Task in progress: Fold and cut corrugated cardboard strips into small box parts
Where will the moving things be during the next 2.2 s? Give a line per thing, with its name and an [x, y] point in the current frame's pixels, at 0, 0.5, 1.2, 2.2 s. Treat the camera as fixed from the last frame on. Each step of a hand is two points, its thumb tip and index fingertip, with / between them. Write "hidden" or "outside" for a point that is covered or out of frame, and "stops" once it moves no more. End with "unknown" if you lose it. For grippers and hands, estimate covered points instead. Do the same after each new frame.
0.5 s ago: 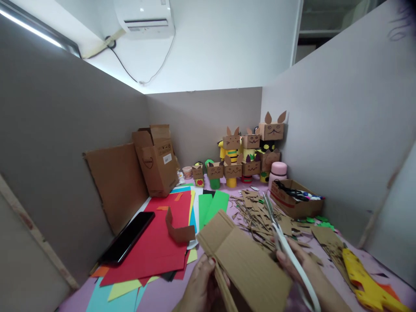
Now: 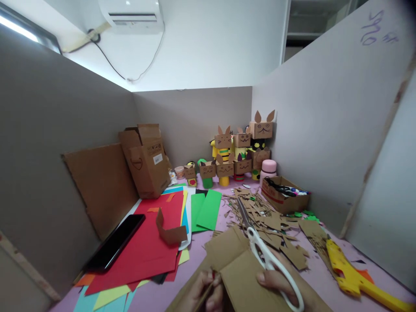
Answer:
white-handled scissors: [252, 236] [276, 222] [264, 228] [265, 248]
wide cardboard strip with end flap: [246, 277] [266, 258] [236, 255] [242, 254]
large creased cardboard sheet: [211, 290] [223, 278] [198, 281] [198, 281]
left hand: [216, 276]/[216, 291] [200, 252]/[197, 261] unknown
right hand: [264, 278]/[247, 242] [271, 246]/[269, 231] [255, 249]/[261, 236] [248, 263]/[239, 255]

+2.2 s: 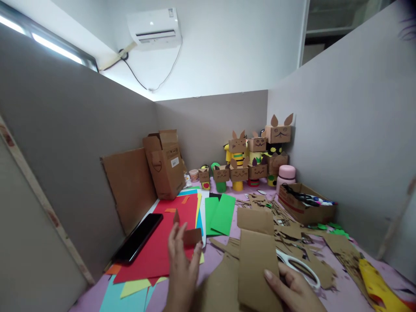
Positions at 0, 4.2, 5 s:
wide cardboard strip with end flap: [257, 260] outside outside
narrow bent brown cardboard strip: [190, 237] outside outside
left hand: [198, 245]/[189, 228] outside outside
right hand: [265, 271]/[255, 261] outside outside

